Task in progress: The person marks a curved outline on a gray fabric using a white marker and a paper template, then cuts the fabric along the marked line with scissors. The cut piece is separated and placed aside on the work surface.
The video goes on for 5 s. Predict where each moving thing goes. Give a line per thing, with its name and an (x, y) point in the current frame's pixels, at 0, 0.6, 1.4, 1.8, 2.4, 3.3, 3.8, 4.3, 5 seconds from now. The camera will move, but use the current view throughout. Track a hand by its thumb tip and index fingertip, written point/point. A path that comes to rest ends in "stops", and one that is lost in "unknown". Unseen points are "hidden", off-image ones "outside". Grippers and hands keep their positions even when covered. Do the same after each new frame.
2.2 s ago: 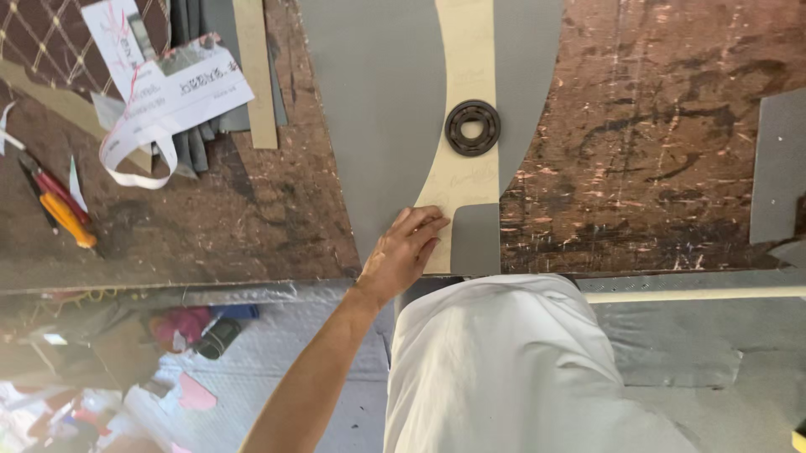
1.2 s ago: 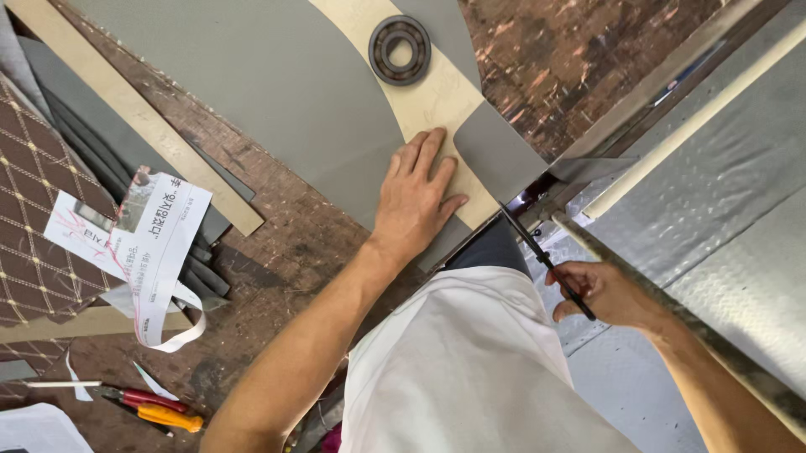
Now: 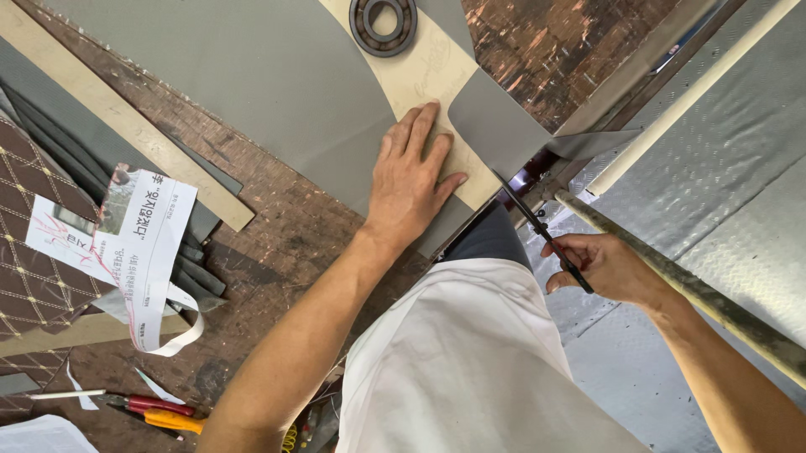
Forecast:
black scissors with red handle: (542, 232) (546, 227) (547, 224) (544, 221) (540, 218) (534, 209) (526, 201) (520, 195) (509, 192)
left hand: (463, 180)/(447, 140) (468, 175)/(452, 134) (476, 175)/(456, 129) (475, 175)/(455, 127) (479, 175)/(469, 141) (477, 172)/(467, 140) (477, 170)/(455, 118) (476, 170)/(453, 117) (474, 170)/(448, 95)
right hand: (549, 284)/(545, 260) (550, 278)/(547, 253) (551, 276)/(547, 248) (549, 272)/(549, 247) (540, 272)/(541, 243) (535, 265)/(536, 239) (525, 259)/(529, 232) (522, 254)/(526, 226) (504, 246)/(508, 223)

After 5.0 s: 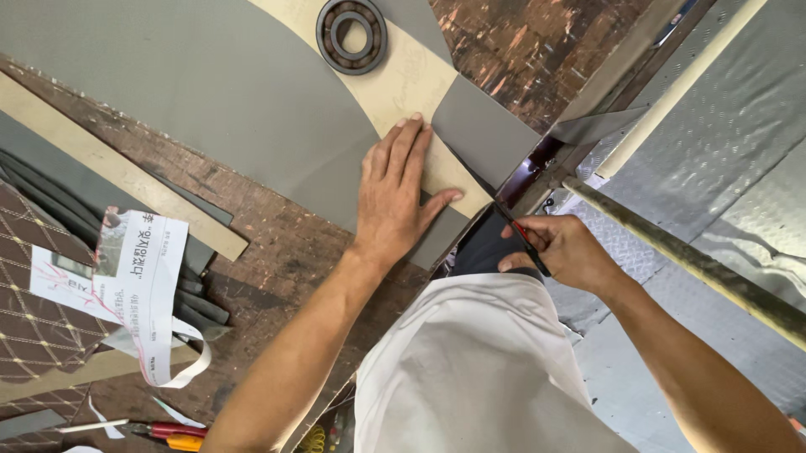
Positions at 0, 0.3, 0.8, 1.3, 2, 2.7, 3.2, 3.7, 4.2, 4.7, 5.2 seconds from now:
black scissors with red handle: (502, 210) (501, 207) (495, 221) (465, 243) (440, 221) (414, 211) (395, 206) (387, 206) (385, 207) (388, 204) (382, 209)
left hand: (461, 197)/(426, 128) (420, 163)/(432, 119) (420, 130)/(439, 105) (411, 130)/(426, 91) (399, 118)/(415, 94) (400, 120)/(417, 96) (400, 119)/(421, 92) (403, 120)/(427, 84) (404, 121)/(434, 77) stops
right hand: (502, 266)/(506, 240) (501, 262)/(505, 238) (483, 262)/(487, 242) (445, 266)/(450, 248) (417, 264)/(425, 253) (382, 254)/(391, 249) (357, 236)/(367, 237) (352, 220)/(358, 218) (355, 208)/(362, 214) (356, 209)/(366, 212) (349, 211)/(357, 214)

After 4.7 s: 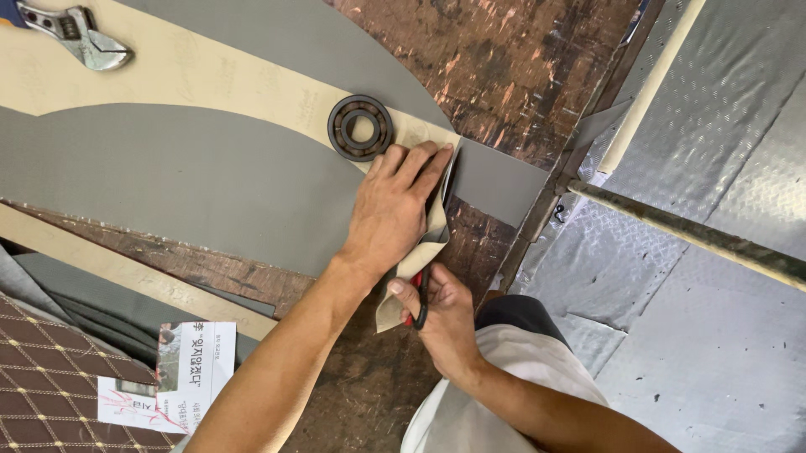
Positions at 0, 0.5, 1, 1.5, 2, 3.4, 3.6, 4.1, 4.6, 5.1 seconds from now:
black scissors with red handle: (422, 271) (417, 277) (409, 277) (407, 278) (407, 274) (613, 256) (607, 251) (600, 259) (610, 241) (606, 157)
left hand: (423, 192)/(447, 147) (423, 189)/(446, 147) (421, 190)/(442, 145) (420, 186)/(439, 145) (417, 185)/(437, 142) (455, 212)/(452, 174) (478, 250)/(473, 213) (492, 264)/(469, 236) (508, 256)/(494, 231) (509, 246)/(487, 225)
right hand: (393, 283)/(401, 282) (386, 287)/(393, 286) (383, 283)/(388, 284) (378, 282)/(384, 283) (380, 275)/(386, 274) (575, 292)/(578, 289) (591, 304)/(598, 290) (629, 313)/(615, 286) (656, 287)/(630, 267) (684, 175)/(640, 150)

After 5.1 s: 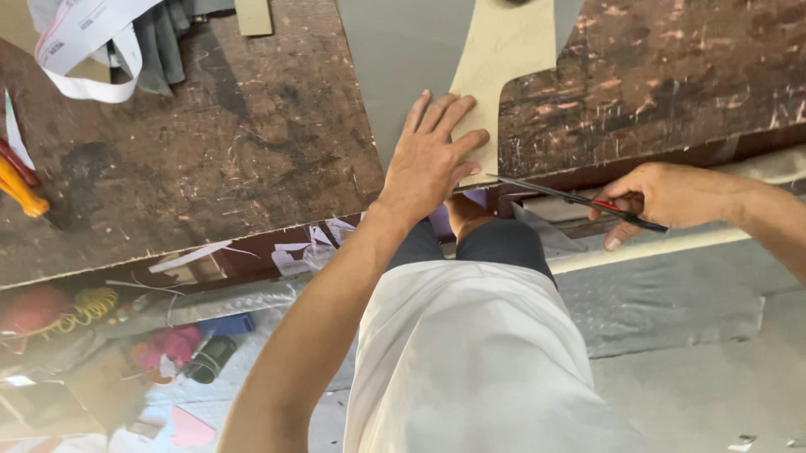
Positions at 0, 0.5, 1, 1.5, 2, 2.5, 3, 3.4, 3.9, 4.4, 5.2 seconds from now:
black scissors with red handle: (579, 200) (576, 166) (575, 158) (570, 155) (554, 153) (549, 151) (547, 166) (527, 224) (483, 249) (453, 242) (452, 239)
left hand: (476, 171)/(485, 137) (473, 163)/(479, 130) (472, 159)/(477, 125) (470, 156)/(476, 121) (470, 154)/(475, 119) (469, 151)/(475, 117) (469, 150)/(476, 113) (439, 128)/(470, 109) (456, 114)/(488, 106) (464, 109)/(481, 114) (467, 109)/(488, 115)
right hand: (604, 252)/(597, 220) (623, 206)/(616, 170) (622, 192)/(614, 162) (615, 194)/(613, 164) (600, 193)/(603, 166) (590, 192)/(595, 162) (586, 211)/(596, 181) (543, 272)/(538, 253) (481, 304)/(476, 283) (431, 291)/(439, 271) (428, 290)/(440, 270)

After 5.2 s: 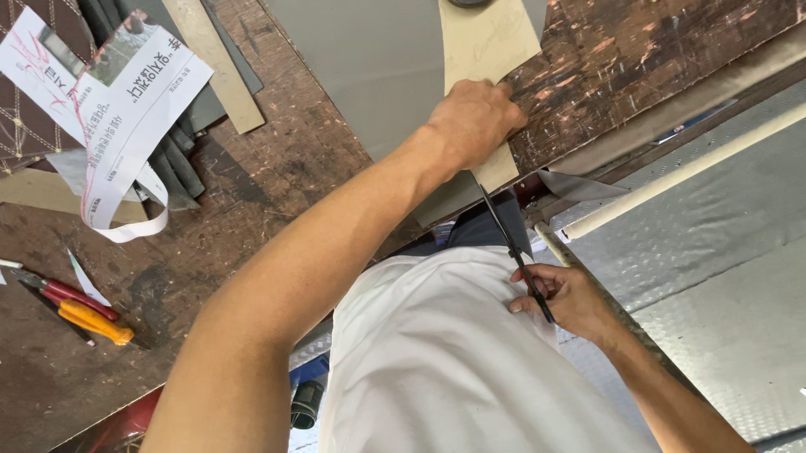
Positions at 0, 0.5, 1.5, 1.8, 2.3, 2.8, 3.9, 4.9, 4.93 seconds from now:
black scissors with red handle: (515, 253) (515, 254) (510, 248) (507, 242) (507, 245) (503, 242) (492, 224) (576, 129) (577, 125)
dark metal ball bearing: (466, 3) (466, 3) (466, 3) (466, 3) (466, 3) (466, 3) (466, 3) outside outside
left hand: (492, 132)/(513, 128) (495, 133)/(511, 129) (494, 132)/(511, 129) (488, 135)/(508, 129) (498, 158)/(490, 132) (498, 155)/(485, 131) (497, 151)/(486, 131) (474, 33)/outside (475, 34)/outside
right hand: (511, 310)/(514, 285) (509, 307)/(514, 288) (499, 298)/(507, 281) (498, 292)/(506, 274) (491, 278)/(498, 261) (488, 270)/(488, 250) (476, 251)/(486, 248) (572, 186)/(570, 172) (571, 184)/(569, 169)

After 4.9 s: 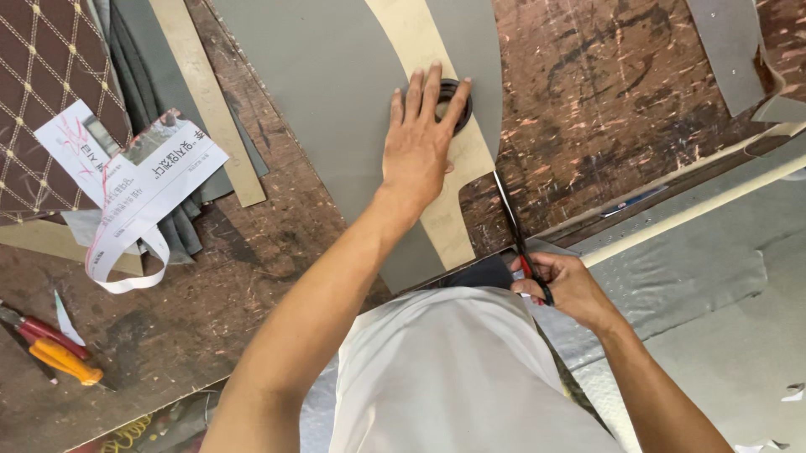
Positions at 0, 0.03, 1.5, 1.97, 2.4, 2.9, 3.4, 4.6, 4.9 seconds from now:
black scissors with red handle: (519, 242) (520, 240) (514, 211) (509, 197) (506, 181) (498, 163) (483, 135) (467, 93) (461, 81)
dark metal ball bearing: (446, 107) (446, 106) (433, 129) (432, 132) (432, 131) (431, 129) stops
left hand: (445, 169)/(466, 80) (446, 169)/(467, 80) (448, 168)/(445, 95) (447, 165)/(443, 94) (443, 159)/(441, 91) (444, 153)/(440, 87) (400, 2)/outside (386, 10)/outside (386, 10)/outside
right hand: (514, 287)/(514, 274) (513, 285)/(513, 272) (499, 252)/(512, 240) (495, 238)/(507, 225) (493, 225)/(503, 213) (487, 211)/(496, 198) (476, 188)/(484, 175) (457, 145)/(464, 130) (451, 136)/(460, 123)

